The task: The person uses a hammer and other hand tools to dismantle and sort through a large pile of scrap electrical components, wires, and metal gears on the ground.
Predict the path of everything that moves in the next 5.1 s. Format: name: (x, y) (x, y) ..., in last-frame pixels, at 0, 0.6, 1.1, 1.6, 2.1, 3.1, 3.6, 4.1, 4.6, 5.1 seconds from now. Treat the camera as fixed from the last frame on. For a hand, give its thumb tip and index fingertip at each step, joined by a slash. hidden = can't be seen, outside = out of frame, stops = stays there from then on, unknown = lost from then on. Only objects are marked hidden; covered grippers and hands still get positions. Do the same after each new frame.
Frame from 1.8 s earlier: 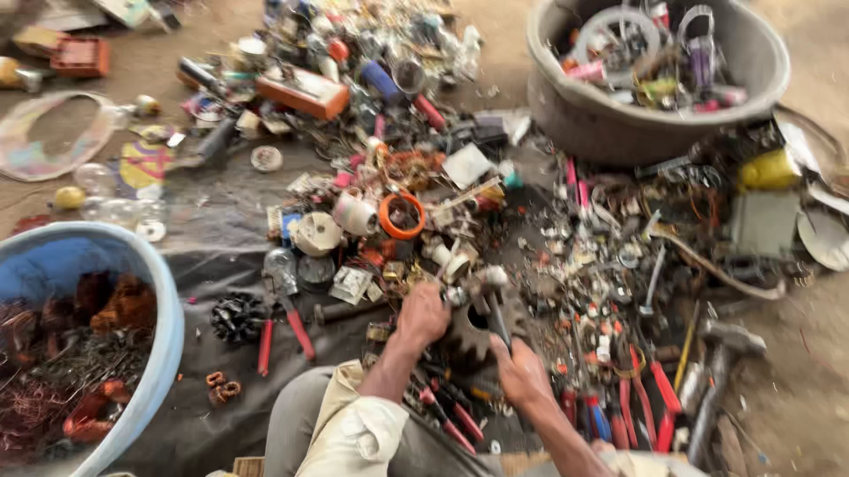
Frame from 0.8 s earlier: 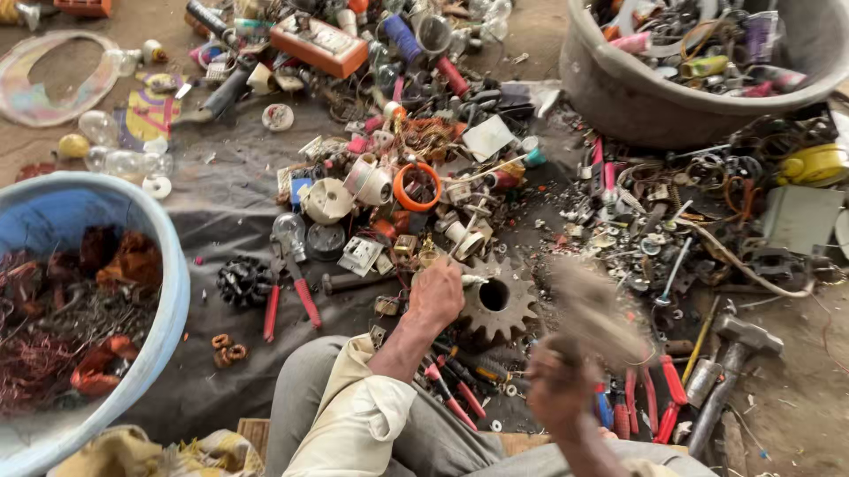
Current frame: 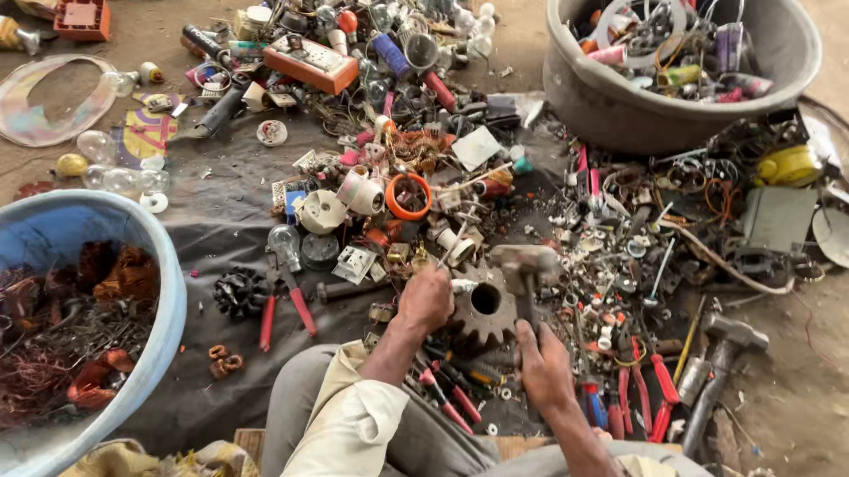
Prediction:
short dark-handled hammer: (527, 294) (526, 298) (531, 315) (523, 322) (524, 320) (520, 320) (517, 315) (543, 314) stops
small white plastic socket piece: (462, 285) (461, 282) (453, 277) (453, 277) (455, 271) (454, 272) (435, 257) (431, 251) (435, 252) (453, 270)
left hand: (446, 284)/(443, 288) (446, 291)/(439, 300) (457, 287)/(456, 270) (454, 283)/(461, 262) (459, 272)/(450, 253) (444, 251)/(449, 265) (428, 235)/(437, 245) (423, 230)/(430, 246) (428, 233)/(436, 247) (451, 245)/(457, 261)
right hand: (523, 325)/(520, 345) (519, 328)/(514, 345) (515, 324)/(519, 340) (499, 341)/(510, 350) (497, 335)/(519, 342) (494, 338)/(512, 348) (493, 342)/(522, 337) (466, 357)/(469, 348) (449, 389)/(480, 391) (520, 372)/(515, 348)

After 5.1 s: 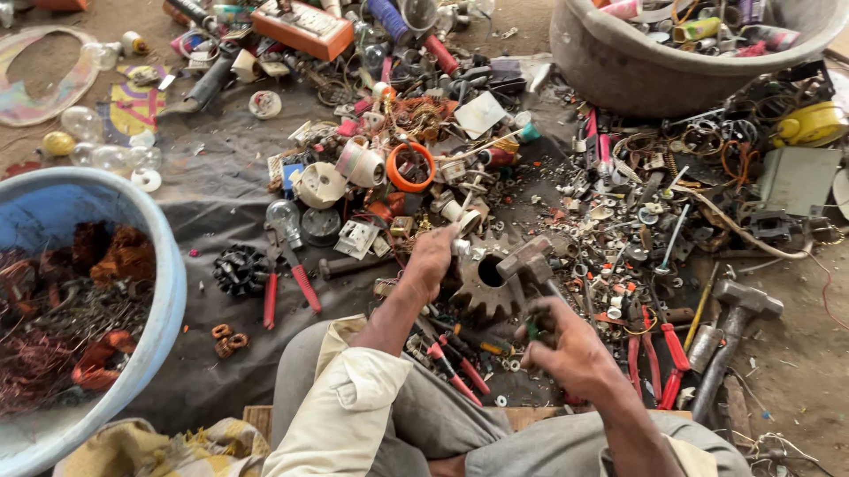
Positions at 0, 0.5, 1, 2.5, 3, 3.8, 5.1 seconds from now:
small white plastic socket piece: (459, 248) (480, 263) (485, 255) (489, 267) (487, 259) (489, 266) (484, 266)
thin green-handled screwdriver: (533, 327) (504, 291) (507, 286) (513, 292) (503, 280) (520, 289) (498, 286)
left hand: (456, 222)/(463, 238) (482, 235)/(481, 262) (474, 237)/(478, 264) (495, 256)/(477, 277) (467, 236)/(478, 276) (483, 245)/(474, 280) (460, 240)/(483, 270)
right hand: (530, 347)/(523, 324) (501, 295)/(502, 284) (509, 294)/(504, 294) (512, 296)/(516, 298) (501, 291)/(502, 286) (521, 298)/(520, 291) (497, 293)/(490, 290)

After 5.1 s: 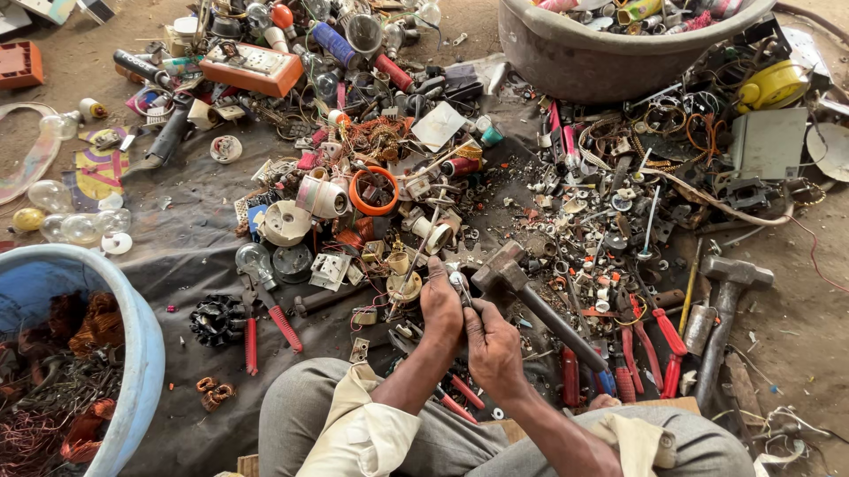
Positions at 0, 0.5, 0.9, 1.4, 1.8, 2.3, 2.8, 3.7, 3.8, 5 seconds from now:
small white plastic socket piece: (456, 281) (457, 289) (457, 292) (468, 314) (469, 316) hidden hidden hidden hidden hidden
thin green-handled screwdriver: (468, 302) (551, 279) (504, 333) hidden hidden hidden (500, 287) (489, 296) stops
small round metal cap: hidden hidden hidden hidden hidden (437, 253) (479, 275) (476, 286) (475, 285) (468, 282)
left hand: (428, 258)/(456, 285) (434, 263)/(463, 296) (444, 258)/(479, 263) (434, 245)/(425, 226) (453, 283)/(451, 261) (445, 259)/(454, 248) (475, 274)/(488, 268) (473, 282)/(484, 281) (474, 286)/(485, 286) (460, 271)/(467, 279)
right hand: (466, 310)/(461, 307) (561, 273)/(545, 273) (499, 309)/(494, 305) (457, 324)/(459, 299) (464, 321)/(471, 303) (560, 235)/(564, 220) (496, 295)/(494, 274) (484, 299)/(478, 293) (484, 299)/(477, 294) (490, 306)/(489, 286)

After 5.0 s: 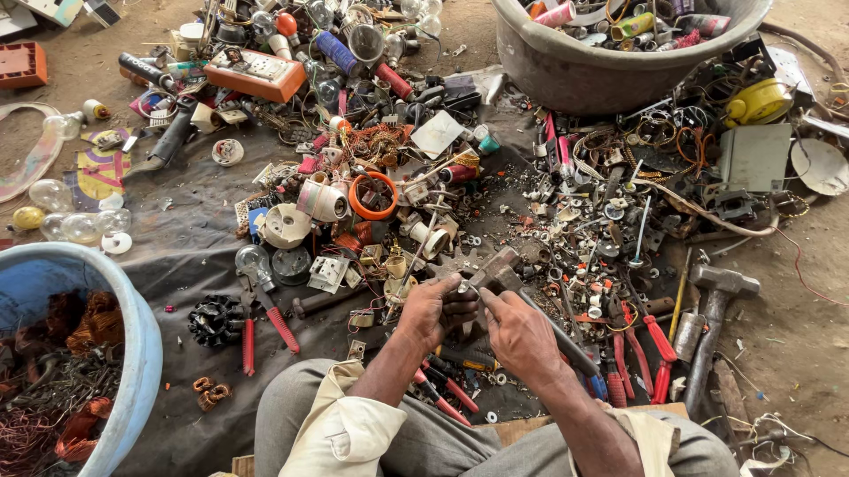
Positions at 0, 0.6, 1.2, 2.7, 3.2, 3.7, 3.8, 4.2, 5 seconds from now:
small round metal cap: (463, 286) (463, 290) (464, 290) (411, 247) (415, 253) (423, 259) (422, 262) (383, 240) (399, 249)
red and black handled pliers: (435, 384) (435, 384) (435, 384) (425, 358) (446, 336) (446, 339) (450, 340) (448, 350) (433, 373)
left hand: (455, 275)/(462, 283) (457, 274)/(463, 286) (455, 274)/(461, 281) (399, 234)/(412, 242) (406, 236)/(421, 246) (416, 243)/(436, 258) (415, 246)/(435, 260) (368, 231)/(386, 233) (386, 235)/(399, 248)
right hand: (485, 310)/(484, 290) (487, 312)/(478, 294) (486, 313)/(478, 292) (441, 388)/(452, 382) (469, 371)/(451, 354) (471, 374)/(458, 364) (472, 370)/(464, 360) (462, 379)/(451, 378) (454, 381)/(457, 362)

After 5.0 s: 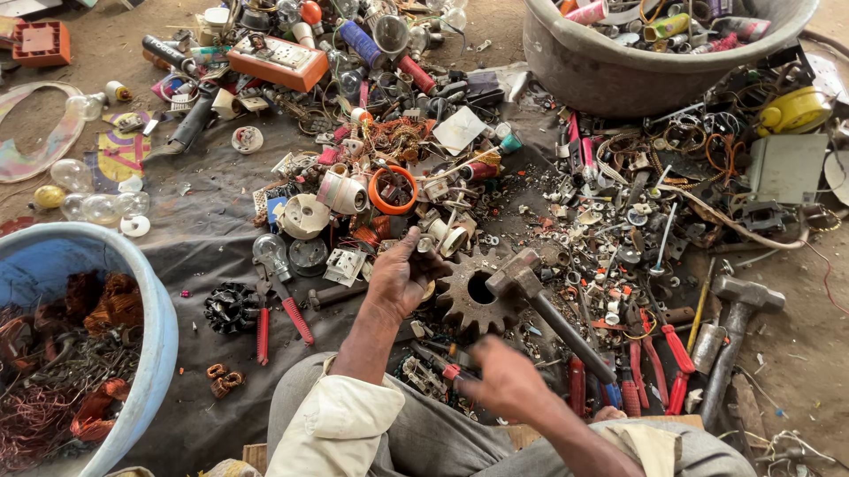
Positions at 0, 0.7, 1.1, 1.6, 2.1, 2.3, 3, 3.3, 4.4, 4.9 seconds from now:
small round metal cap: (424, 244) (481, 277) (480, 276) (477, 278) (470, 284) (469, 285) (467, 283) (467, 282) (473, 293) (475, 294)
red and black handled pliers: (454, 372) (467, 389) stops
left hand: (412, 229)/(424, 244) (475, 257)/(485, 268) (474, 261)/(483, 264) (475, 267)/(469, 278) (465, 253)/(471, 284) (470, 266)/(477, 290) (463, 260)/(466, 284) (464, 260)/(465, 284) (479, 269)/(481, 285) (479, 271)/(490, 289)
right hand: (473, 381)/(476, 363) (501, 314)/(499, 289) (501, 307)/(493, 291) (494, 307)/(488, 284) (482, 309)/(487, 286) (493, 311)/(489, 288) (507, 313)/(495, 284) (507, 314)/(493, 284) (521, 316)/(504, 291) (512, 322)/(503, 297)

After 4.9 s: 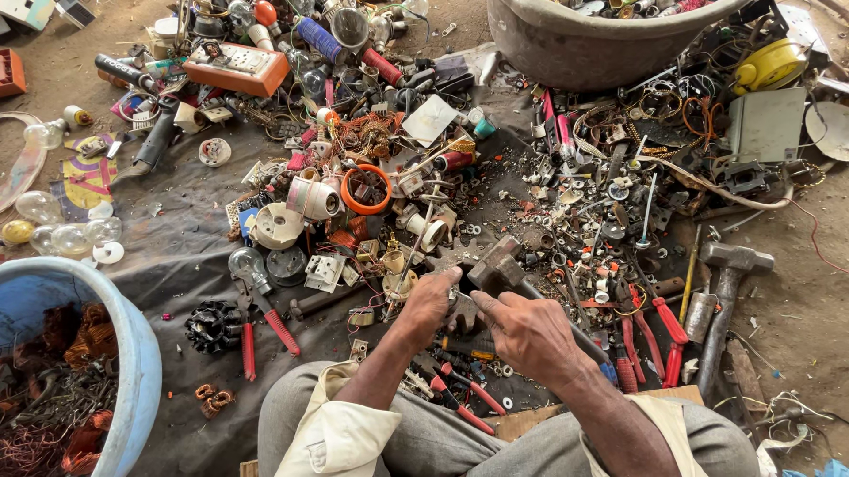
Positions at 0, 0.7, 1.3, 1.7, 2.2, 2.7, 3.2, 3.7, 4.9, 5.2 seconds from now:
thin green-handled screwdriver: (472, 299) (481, 305) (492, 322) (477, 311) (483, 317) (478, 317) (463, 307) (475, 306) (483, 319) (479, 315)
small round metal cap: (452, 293) (452, 299) (462, 319) (450, 297) (451, 298) (457, 301) (445, 291) (456, 297) (457, 323) (458, 314)
left hand: (454, 269)/(467, 286) (453, 270)/(460, 295) (469, 285)/(473, 320) (452, 268)/(458, 301) (459, 271)/(464, 299) (459, 271)/(462, 304) (435, 276)/(454, 289) (458, 272)/(464, 294) (469, 292)/(464, 324) (471, 289)/(480, 310)
right hand: (489, 317)/(478, 293) (487, 318)/(478, 300) (496, 335)/(485, 327) (485, 321)/(472, 320) (487, 326)/(480, 322) (484, 328)/(480, 331) (466, 314)/(452, 321) (484, 324)/(482, 305) (492, 331)/(483, 317) (502, 321)/(487, 306)

